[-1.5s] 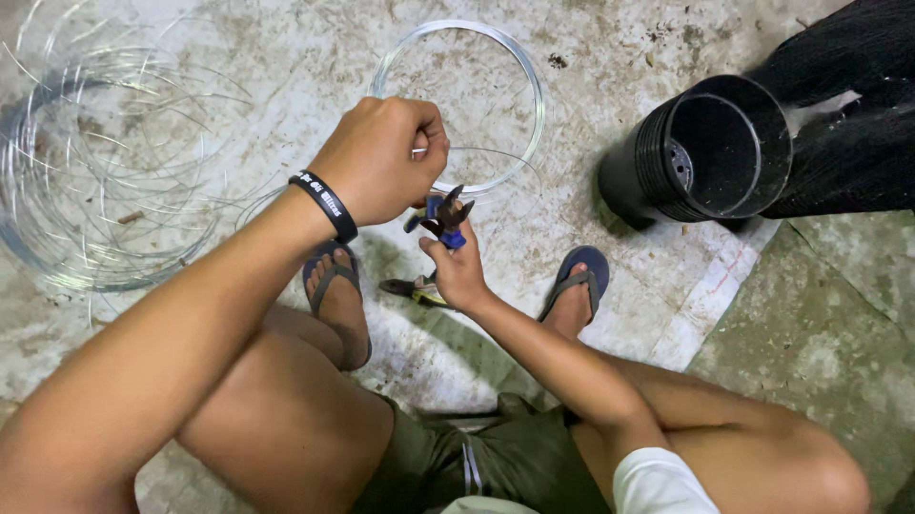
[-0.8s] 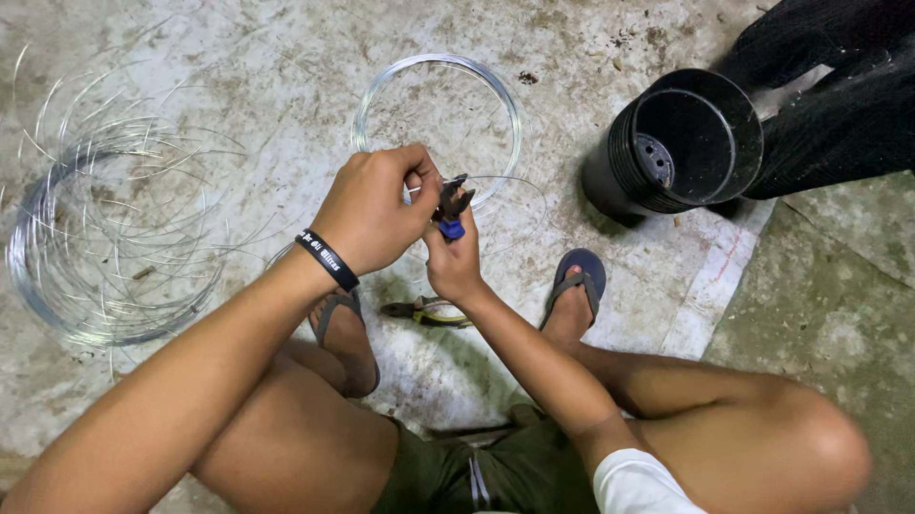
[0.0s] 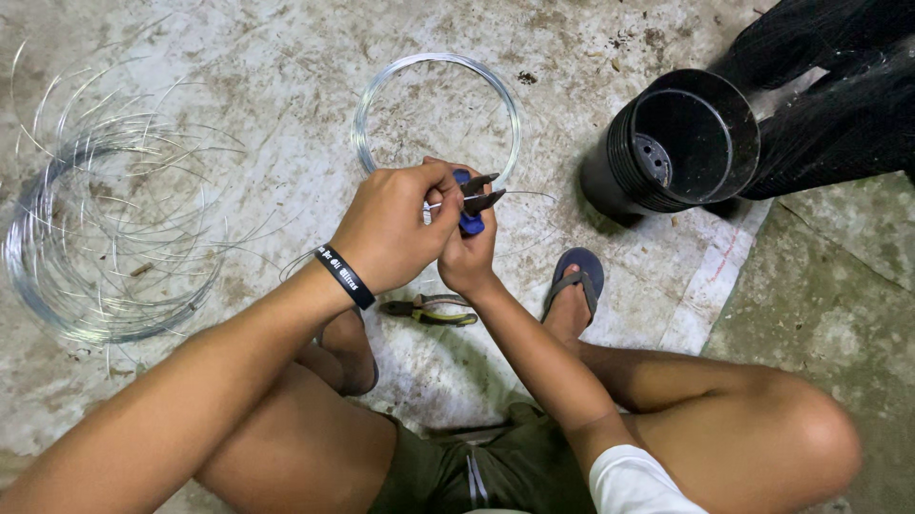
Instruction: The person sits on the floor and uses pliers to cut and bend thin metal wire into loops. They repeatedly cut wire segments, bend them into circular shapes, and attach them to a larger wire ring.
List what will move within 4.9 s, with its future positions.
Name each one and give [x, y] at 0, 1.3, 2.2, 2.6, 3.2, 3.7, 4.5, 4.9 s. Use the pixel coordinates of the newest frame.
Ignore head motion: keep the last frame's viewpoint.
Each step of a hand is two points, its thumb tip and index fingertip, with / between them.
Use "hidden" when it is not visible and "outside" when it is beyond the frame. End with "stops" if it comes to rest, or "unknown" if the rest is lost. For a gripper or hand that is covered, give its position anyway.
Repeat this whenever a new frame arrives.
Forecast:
blue-handled pliers: [472, 204] [486, 202] [439, 214] [424, 212] [434, 198] [434, 198] [420, 198] [428, 210]
thin wire strand: [446, 203] [464, 203] [432, 205] [427, 196] [444, 176] [444, 171] [418, 165] [415, 164]
left hand: [457, 199]/[451, 197] [474, 196]/[467, 194] [406, 166]/[394, 173] [417, 171]/[428, 155] [434, 195]/[438, 178] [436, 184]/[438, 169] [414, 170]/[413, 166] [415, 171]/[413, 169]
right hand: [448, 198]/[443, 170] [448, 191]/[461, 192] [405, 204]/[420, 212] [398, 210]/[406, 197] [412, 193]/[424, 188] [413, 189]/[427, 176] [413, 214]/[417, 192] [420, 231]/[426, 220]

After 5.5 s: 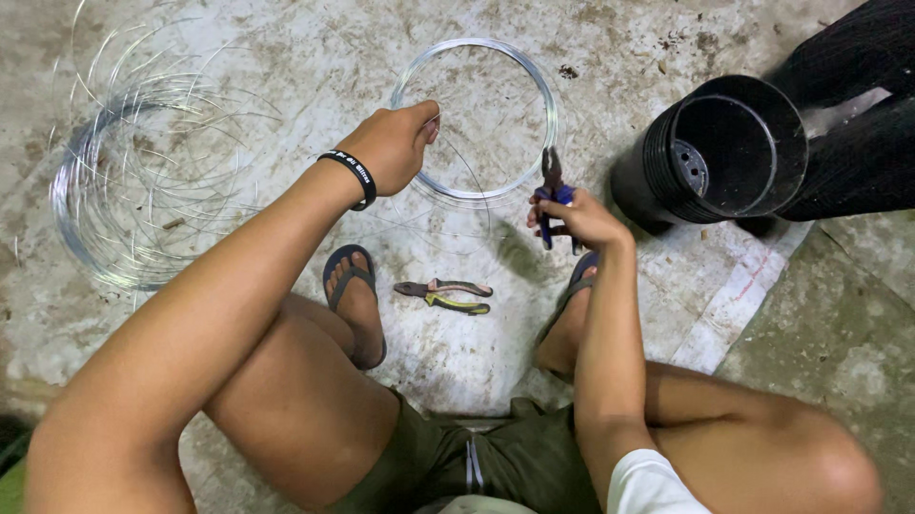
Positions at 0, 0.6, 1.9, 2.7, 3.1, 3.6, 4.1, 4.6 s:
blue-handled pliers: [553, 193] [518, 261] stops
thin wire strand: [436, 126] [442, 130] [511, 144] [495, 151] [446, 178] [434, 175] [435, 171] [426, 170]
thin wire strand: hidden hidden hidden [80, 128] [376, 111] [440, 127] [435, 129] [434, 142]
left hand: [432, 128]/[429, 132] [433, 132]/[435, 133] [39, 123]/[57, 123] [66, 111]/[87, 142] [388, 81]/[385, 105] [433, 98]/[445, 108] [433, 108]/[444, 115] [439, 127]/[442, 124]
right hand: [535, 201]/[528, 200] [503, 159]/[479, 150] [513, 140]/[506, 135] [496, 149]/[487, 144] [448, 173]/[439, 167] [440, 172]/[435, 171] [438, 170]/[433, 167] [429, 179]/[428, 171]

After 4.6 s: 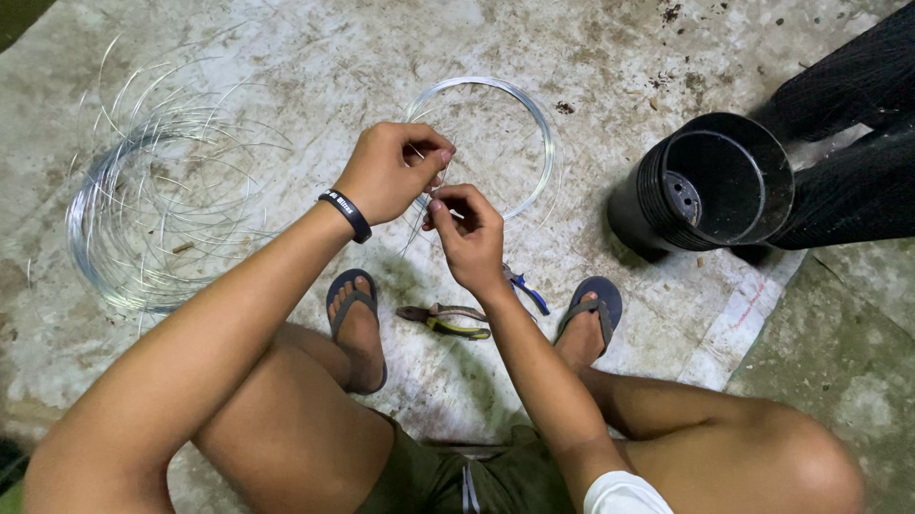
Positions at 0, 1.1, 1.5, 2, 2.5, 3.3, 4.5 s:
thin wire strand: [432, 197] [424, 199] [429, 196] [429, 197] [428, 198] [434, 199] [500, 192]
thin wire strand: [440, 171] [431, 180] [434, 180] [435, 183] [435, 184] [439, 187] [500, 192]
left hand: [445, 157]/[448, 154] [440, 164]/[448, 143] [446, 160]/[452, 144] [446, 167]/[457, 150] [449, 164]/[457, 153] [448, 165]/[457, 152] [484, 222]/[494, 219]
right hand: [435, 205]/[433, 198] [423, 210]/[423, 207] [433, 202]/[433, 195] [433, 206]/[431, 201] [433, 206]/[429, 201] [436, 208]/[431, 203] [514, 167]/[508, 163]

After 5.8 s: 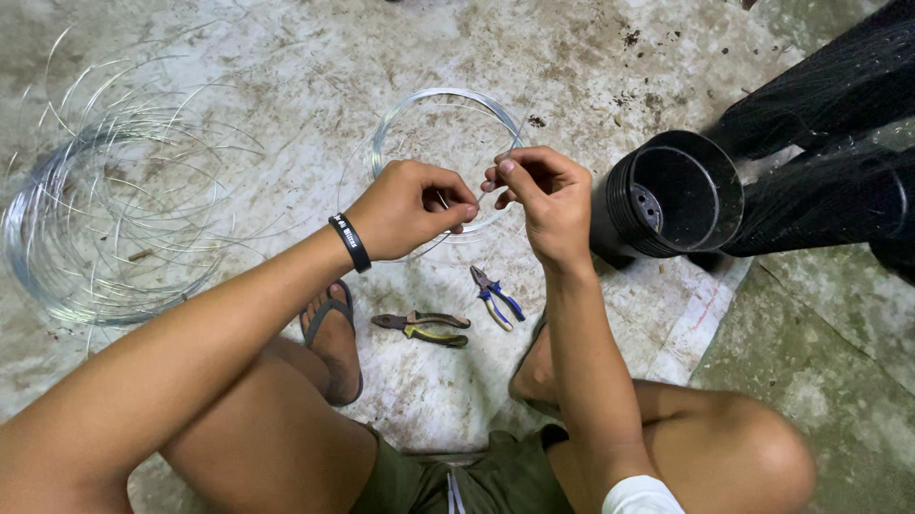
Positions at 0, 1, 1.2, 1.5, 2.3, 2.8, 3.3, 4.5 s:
thin wire strand: [480, 198] [485, 207] [492, 208] [479, 199] [448, 196] [471, 190] [505, 171] [493, 195]
thin wire strand: [480, 198] [485, 207] [492, 208] [479, 199] [457, 180] [471, 190] [505, 171] [488, 186]
left hand: [471, 213]/[468, 211] [465, 230]/[471, 224] [463, 236]/[465, 230] [460, 216]/[463, 215] [462, 174]/[460, 171] [473, 201]/[467, 218] [494, 184]/[492, 179] [487, 182]/[490, 182]
right hand: [509, 164]/[502, 162] [514, 175]/[515, 169] [531, 166]/[532, 160] [524, 161]/[515, 146] [439, 214]/[435, 210] [488, 175]/[483, 170] [530, 171]/[527, 165] [528, 218]/[526, 203]

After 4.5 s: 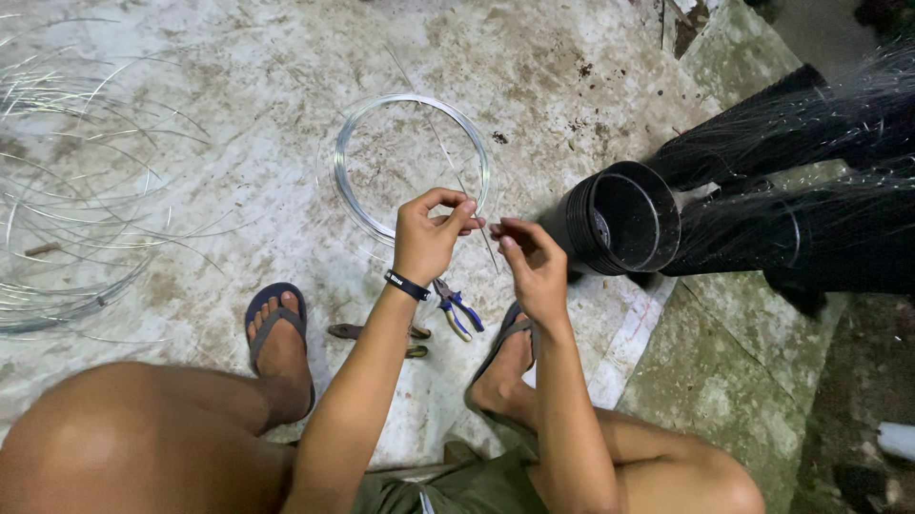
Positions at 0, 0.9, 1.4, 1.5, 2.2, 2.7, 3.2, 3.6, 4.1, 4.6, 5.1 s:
thin wire strand: [469, 207] [463, 209] [474, 216] [468, 214] [473, 218] [459, 216] [481, 222] [466, 219] [479, 220] [476, 221] [463, 220]
left hand: [469, 204]/[470, 203] [461, 201]/[462, 201] [470, 210]/[471, 209] [462, 205]/[461, 204] [470, 211]/[471, 210] [451, 199]/[453, 200] [480, 218]/[481, 217] [459, 206]/[462, 206] [474, 215]/[476, 212] [469, 213]/[471, 211] [453, 206]/[456, 203]
right hand: [506, 242]/[504, 227] [490, 261]/[486, 259] [486, 242]/[482, 240] [485, 252]/[482, 250] [482, 246]/[479, 245] [483, 272]/[479, 272] [486, 248]/[482, 248] [482, 280]/[480, 282] [486, 251]/[483, 252] [488, 271]/[485, 272] [483, 268]/[480, 269]

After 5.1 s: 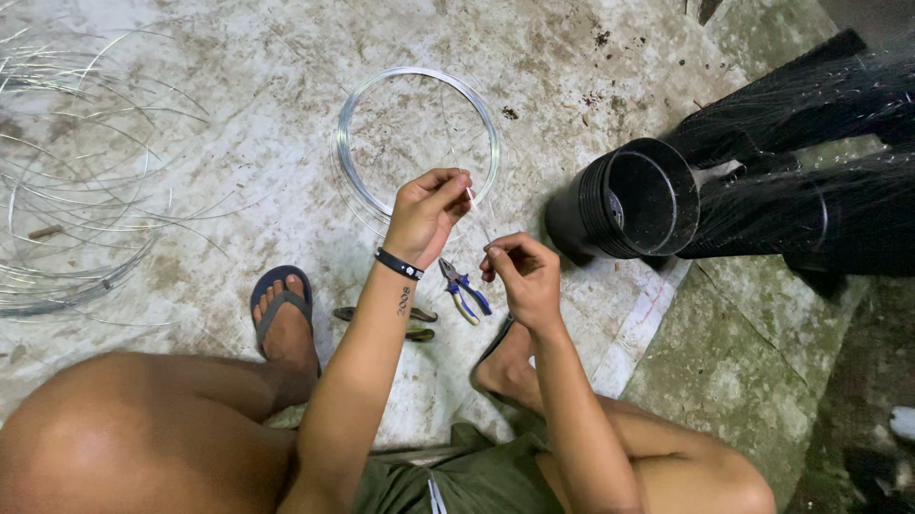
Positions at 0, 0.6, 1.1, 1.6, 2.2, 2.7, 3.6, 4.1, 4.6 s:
blue-handled pliers: [460, 287] [460, 287] [460, 287] [460, 287] [460, 287] [460, 287] [464, 289] [441, 274] [445, 195]
thin wire strand: [476, 211] [473, 210] [469, 210] [463, 210] [470, 131] [435, 111] [404, 132] [417, 149] [436, 169]
thin wire strand: [472, 198] [470, 197] [466, 195] [462, 196] [482, 117] [441, 107] [408, 129] [422, 146] [440, 166]
left hand: [461, 183]/[464, 180] [466, 182]/[464, 178] [450, 179]/[459, 178] [456, 177]/[459, 179] [502, 102]/[498, 107] [443, 111]/[439, 115] [402, 131]/[402, 135] [419, 151]/[416, 152] [432, 172]/[431, 173]
right hand: [492, 249]/[489, 250] [479, 261]/[475, 263] [479, 264]/[476, 266] [468, 269]/[467, 267] [430, 197]/[425, 196] [376, 210]/[378, 191] [463, 303]/[475, 280] [452, 299]/[425, 282] [438, 218]/[429, 179]

